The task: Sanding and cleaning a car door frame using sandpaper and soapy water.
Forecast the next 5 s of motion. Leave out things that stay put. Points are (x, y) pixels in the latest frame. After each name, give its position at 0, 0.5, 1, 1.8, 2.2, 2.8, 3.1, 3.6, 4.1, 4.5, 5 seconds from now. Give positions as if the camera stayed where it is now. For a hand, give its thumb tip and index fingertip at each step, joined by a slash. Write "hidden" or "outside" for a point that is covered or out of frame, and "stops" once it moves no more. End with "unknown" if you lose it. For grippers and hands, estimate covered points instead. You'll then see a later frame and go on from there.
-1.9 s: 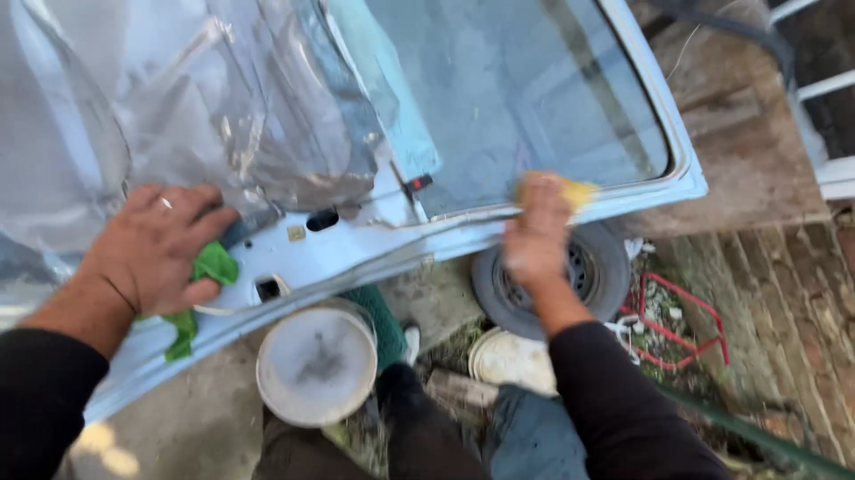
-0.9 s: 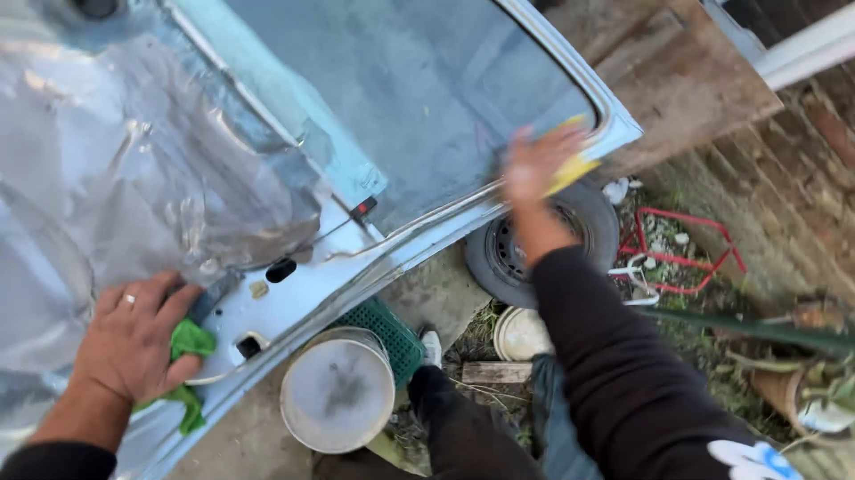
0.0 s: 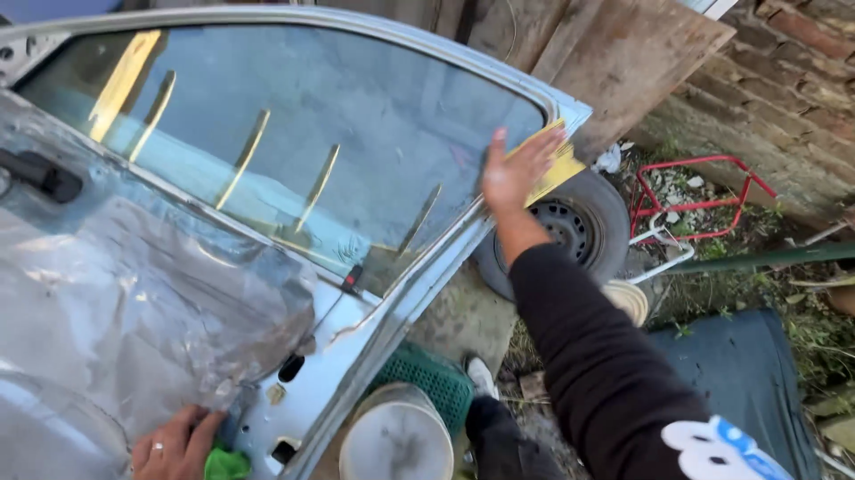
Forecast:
yellow and black sandpaper sheet: (554, 163) (551, 168) (527, 178) (431, 320) (420, 322) (433, 303) (472, 252) (439, 308) (437, 318) (425, 306) (474, 242)
green cloth: (226, 464) (220, 461) (235, 477) outside outside outside outside (225, 476) outside stops
left hand: (217, 441)/(218, 407) (199, 439)/(208, 421) outside/(225, 417) outside/(226, 416) outside/(222, 419) (240, 479)/(222, 413) outside/(221, 418) outside/(218, 418) outside/(222, 413) stops
right hand: (490, 141)/(543, 136) (484, 168)/(536, 154) (502, 173)/(515, 165) (395, 325)/(415, 285) (380, 343)/(403, 295) (383, 324)/(415, 281) (425, 242)/(460, 216) (386, 315)/(419, 276) (391, 302)/(426, 275) (408, 310)/(435, 272) (424, 252)/(456, 229)

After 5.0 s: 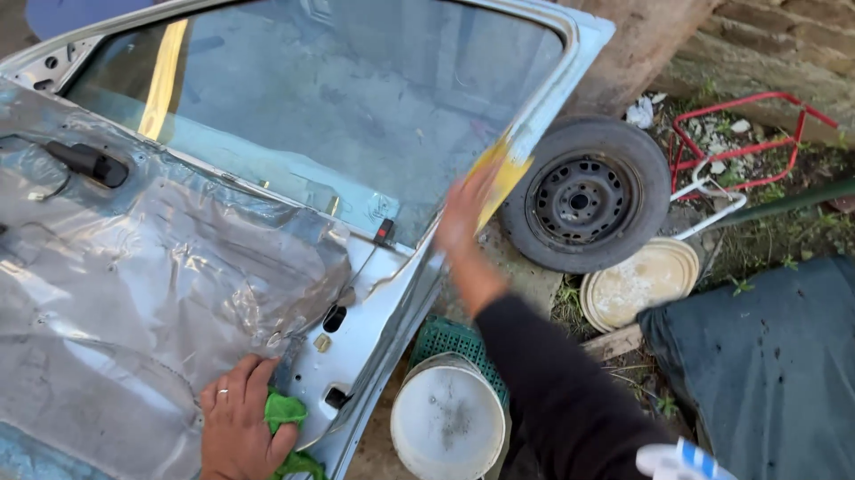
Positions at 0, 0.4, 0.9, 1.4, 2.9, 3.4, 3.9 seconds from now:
yellow and black sandpaper sheet: (500, 176) (586, 72) (602, 75) (499, 178) (459, 245) (459, 267) (503, 214)
green cloth: (286, 427) (284, 406) (291, 415) (301, 426) (287, 436) (290, 427) (293, 426)
left hand: (297, 423)/(273, 361) (273, 392)/(273, 361) (282, 395)/(279, 390) (311, 428)/(285, 361) (300, 422)/(276, 357) (299, 420)/(273, 356) (298, 433)/(274, 365)
right hand: (449, 191)/(479, 167) (543, 80)/(561, 60) (550, 84)/(584, 70) (473, 196)/(497, 167) (423, 275)/(454, 226) (409, 293)/(433, 249) (458, 226)/(487, 194)

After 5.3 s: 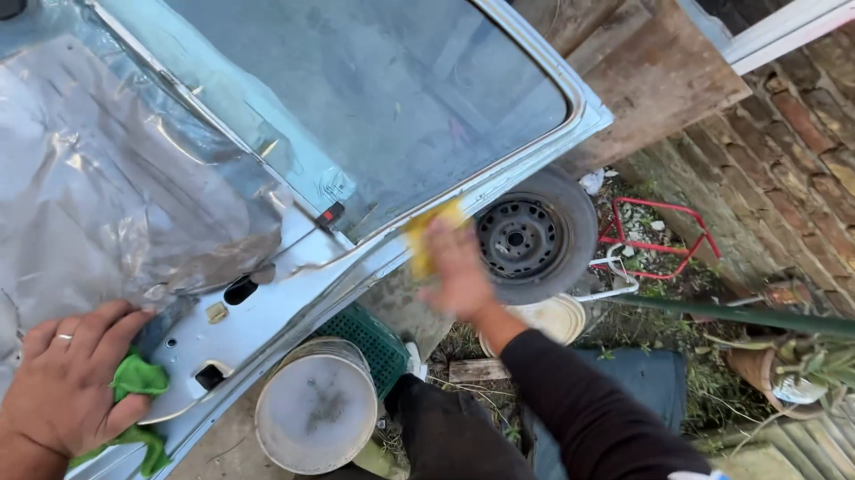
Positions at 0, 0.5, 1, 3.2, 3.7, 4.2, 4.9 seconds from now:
yellow and black sandpaper sheet: (433, 233) (498, 183) (544, 157) (581, 437) (589, 438) (597, 438) (616, 475)
green cloth: (136, 397) (113, 394) (115, 406) (480, 276) (566, 136) (382, 251) (303, 314)
left hand: (154, 397)/(143, 310) (128, 418)/(123, 325) (135, 410)/(126, 325) (472, 249)/(470, 236) (551, 185)/(558, 161) (379, 276)/(384, 265) (308, 332)/(305, 333)
right hand: (421, 278)/(439, 211) (481, 239)/(490, 183) (500, 207)/(527, 152) (581, 451)/(586, 446) unknown

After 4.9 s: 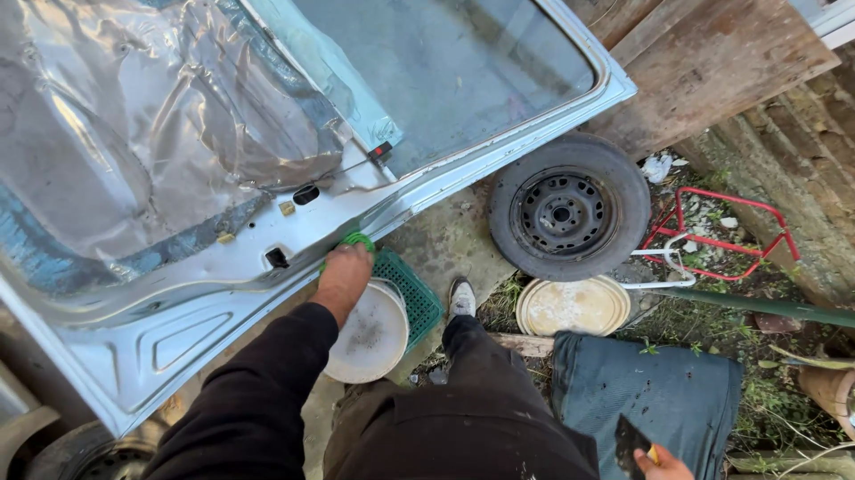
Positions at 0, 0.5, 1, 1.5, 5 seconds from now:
yellow and black sandpaper sheet: (633, 445) (606, 386) (610, 423) (680, 415) hidden
green cloth: (355, 243) (283, 376) (320, 268) (417, 235) (191, 362)
left hand: (358, 258)/(355, 259) (263, 373)/(257, 354) (328, 279)/(328, 277) (394, 243)/(397, 229) (165, 362)/(155, 342)
right hand: (638, 452)/(637, 443) (613, 386)/(618, 375) (620, 430)/(626, 412) (680, 421)/(672, 402) unknown

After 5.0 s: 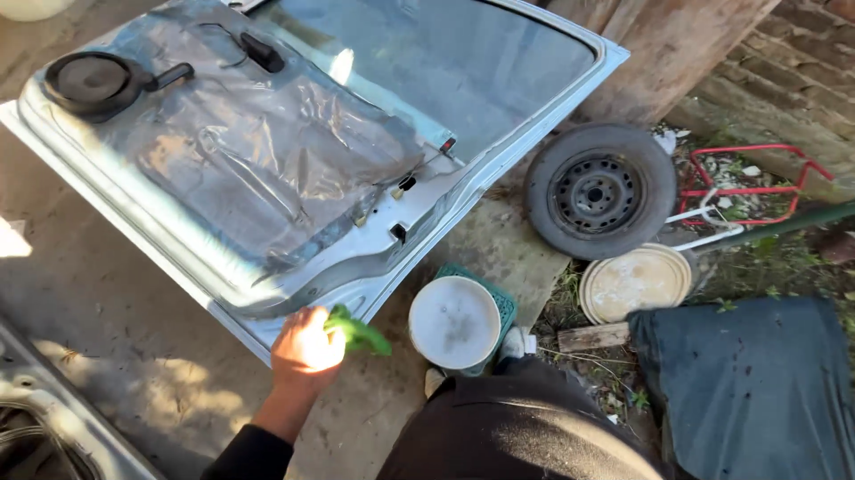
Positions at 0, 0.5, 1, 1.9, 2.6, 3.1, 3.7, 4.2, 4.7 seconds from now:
yellow and black sandpaper sheet: hidden (679, 391) (725, 385) (689, 351) (686, 381) (686, 349) (686, 309) (680, 349) (659, 366)
green cloth: (354, 331) (361, 402) (366, 455) outside (374, 280) (326, 325) (302, 358) (299, 360) (276, 403)

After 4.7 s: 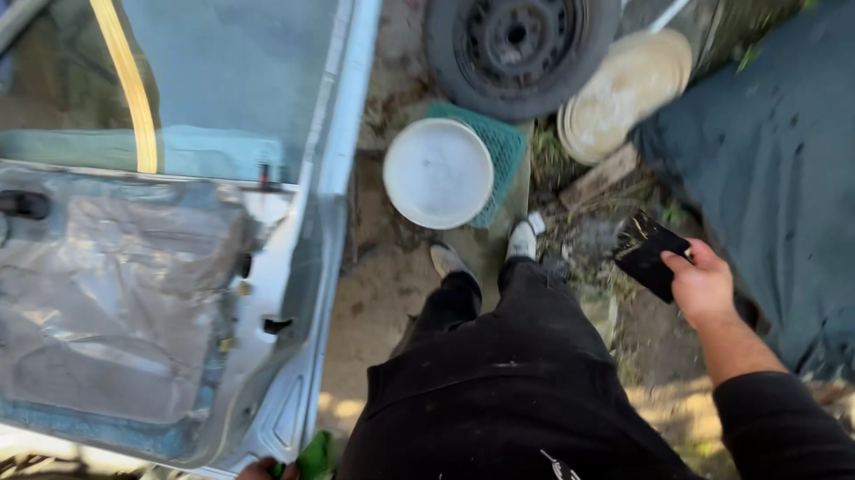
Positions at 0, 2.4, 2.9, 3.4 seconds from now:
yellow and black sandpaper sheet: (653, 256) hidden hidden (484, 210)
green cloth: (314, 457) hidden (321, 221) (417, 244)
roll of masking tape: hidden (306, 171) (332, 184) (380, 209)
left hand: (300, 458)/(289, 460) (300, 163)/(295, 170) (316, 217)/(302, 212) (412, 242)/(403, 219)

